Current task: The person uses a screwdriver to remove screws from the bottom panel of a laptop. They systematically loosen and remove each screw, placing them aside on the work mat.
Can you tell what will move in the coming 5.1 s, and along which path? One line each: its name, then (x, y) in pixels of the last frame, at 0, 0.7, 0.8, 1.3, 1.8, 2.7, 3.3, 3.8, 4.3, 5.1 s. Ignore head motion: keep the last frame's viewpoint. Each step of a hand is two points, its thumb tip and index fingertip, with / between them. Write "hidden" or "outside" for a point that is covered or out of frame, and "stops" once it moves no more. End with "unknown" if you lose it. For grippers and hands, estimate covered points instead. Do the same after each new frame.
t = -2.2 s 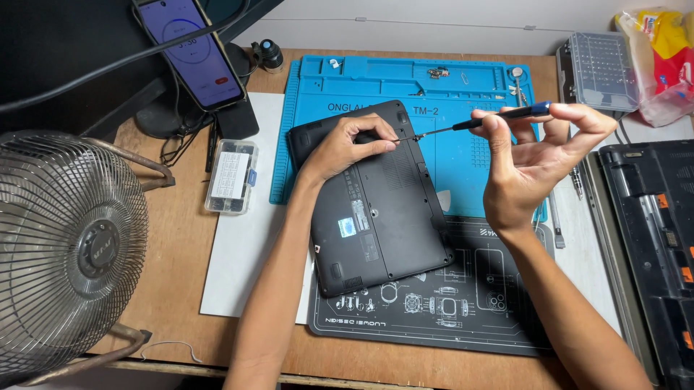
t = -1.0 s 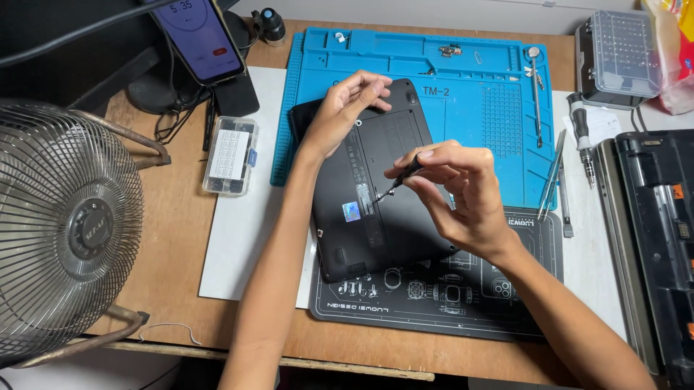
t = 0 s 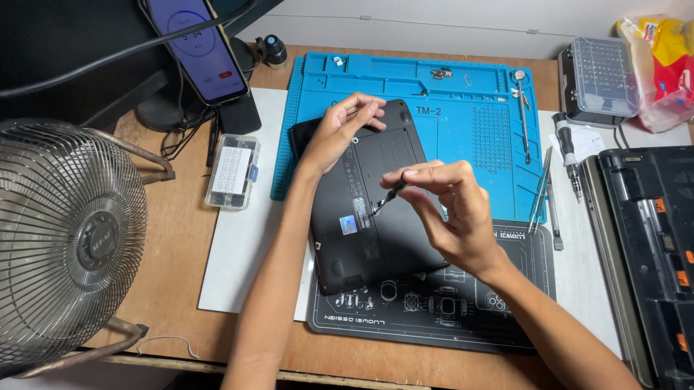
black precision screwdriver: (394, 192) (399, 192) (392, 191) (395, 183) (396, 184) (500, 223) (502, 246) (502, 255) (498, 248) (502, 257)
right hand: (397, 194)/(407, 180) (401, 199)/(417, 185) (395, 197)/(406, 182) (395, 194)/(408, 171) (394, 193)/(411, 170) (516, 224)/(565, 207) (512, 252)/(547, 240) (517, 264)/(555, 256) (514, 252)/(547, 244) (515, 268)/(547, 257)

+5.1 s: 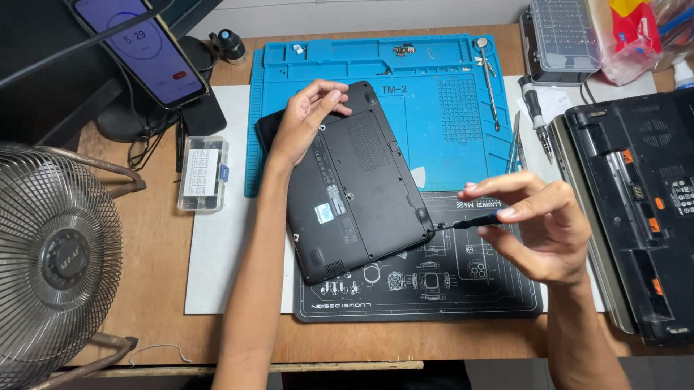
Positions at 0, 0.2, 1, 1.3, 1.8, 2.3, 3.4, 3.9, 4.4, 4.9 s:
black precision screwdriver: (468, 223) (466, 216) (465, 220) (463, 215) (466, 213) (477, 162) (361, 35) (314, 66) (307, 76) (307, 85)
left hand: (338, 93)/(348, 91) (338, 92)/(348, 91) (339, 93)/(349, 91) (339, 92)/(349, 91) (339, 94)/(349, 92) (338, 94)/(348, 92) (339, 101)/(343, 97) (279, 68)/(306, 69) (273, 85)/(284, 88) (265, 97)/(280, 100)
right hand: (483, 233)/(509, 218) (490, 218)/(511, 209) (478, 232)/(508, 214) (483, 219)/(505, 202) (486, 221)/(509, 200) (497, 162)/(555, 133) (368, 20)/outside (315, 56)/(323, 19) (308, 69)/(310, 36) (301, 78)/(315, 46)

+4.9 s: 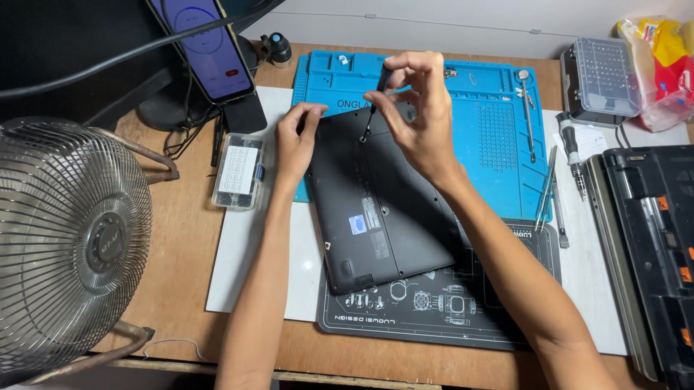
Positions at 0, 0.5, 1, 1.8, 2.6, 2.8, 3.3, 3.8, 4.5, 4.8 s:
black precision screwdriver: (375, 102) (380, 96) (379, 90) (379, 101) (437, 56) (436, 59) (438, 63) (426, 59) (436, 53) (439, 49)
left hand: (317, 106)/(328, 110) (325, 109)/(334, 114) (325, 112)/(335, 114) stops
right hand: (369, 94)/(391, 66) (385, 79)/(396, 57) (385, 79)/(392, 57) (378, 85)/(398, 67) (447, 42)/(471, 17) (445, 44)/(469, 19) (433, 44)/(471, 29) (413, 41)/(449, 18) (438, 28)/(455, 11) (455, 20)/(461, 3)

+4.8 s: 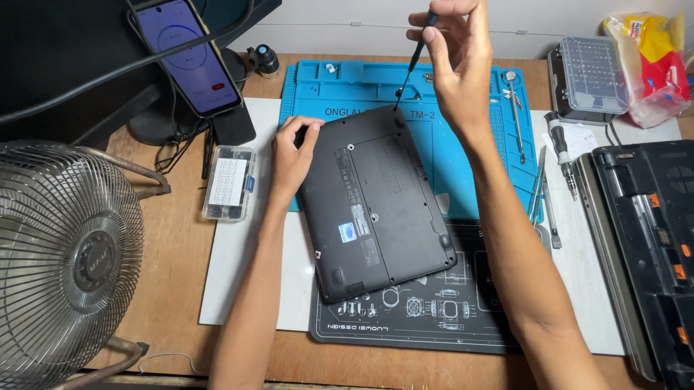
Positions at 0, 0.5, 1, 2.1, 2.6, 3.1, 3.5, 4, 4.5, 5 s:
black precision screwdriver: (415, 57) (412, 62) (409, 62) (411, 61) (411, 64) (412, 63) (409, 64) (411, 58) (422, 49) (413, 102)
right hand: (429, 28)/(433, 12) (410, 36)/(434, 20) (408, 38)/(430, 19) (409, 37)/(431, 20) (405, 39)/(434, 24) (412, 38)/(435, 19) (407, 40)/(431, 22) (419, 35)/(430, 12) (438, 19)/outside (429, 80)/(459, 72)

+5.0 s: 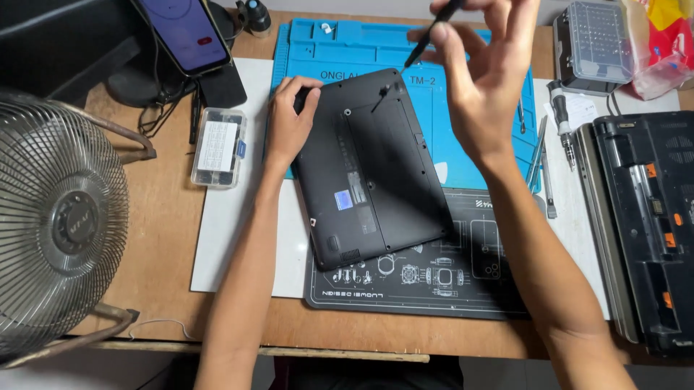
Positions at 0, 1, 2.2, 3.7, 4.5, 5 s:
black precision screwdriver: (419, 50) (412, 255) (420, 244) (418, 250) (411, 258) (355, 276)
left hand: (315, 88)/(322, 88) (315, 89)/(323, 88) (317, 88)/(324, 86) (305, 76)/(316, 76) (308, 81)/(319, 85) (308, 81)/(319, 85)
right hand: (437, 24)/(471, 14) (403, 286)/(433, 263) (420, 251)/(435, 245) (418, 267)/(427, 258) (419, 275)/(450, 256) (364, 288)/(377, 286)

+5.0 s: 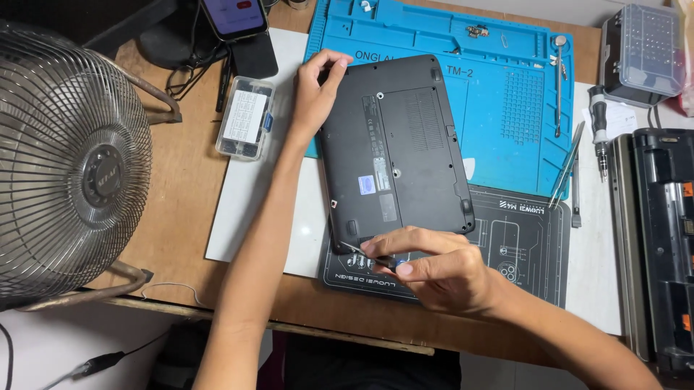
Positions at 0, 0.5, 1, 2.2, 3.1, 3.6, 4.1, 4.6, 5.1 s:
black precision screwdriver: (380, 259) (372, 258) (371, 248) (344, 254) (361, 250) (348, 245) (328, 231) (323, 235) (320, 232)
left hand: (344, 58)/(353, 64) (344, 58)/(353, 64) (343, 60)/(353, 65) (345, 59)/(355, 62) (346, 109)/(347, 88) (358, 91)/(361, 77) (361, 74)/(362, 71) (355, 70)/(359, 66) (349, 71)/(356, 68)
right hand: (385, 273)/(404, 271) (384, 267)/(394, 262) (380, 261)/(389, 249) (354, 266)/(349, 261) (354, 264)/(364, 255) (346, 259)/(359, 254) (330, 241)/(336, 235) (342, 246)/(335, 244) (331, 246)/(327, 241)

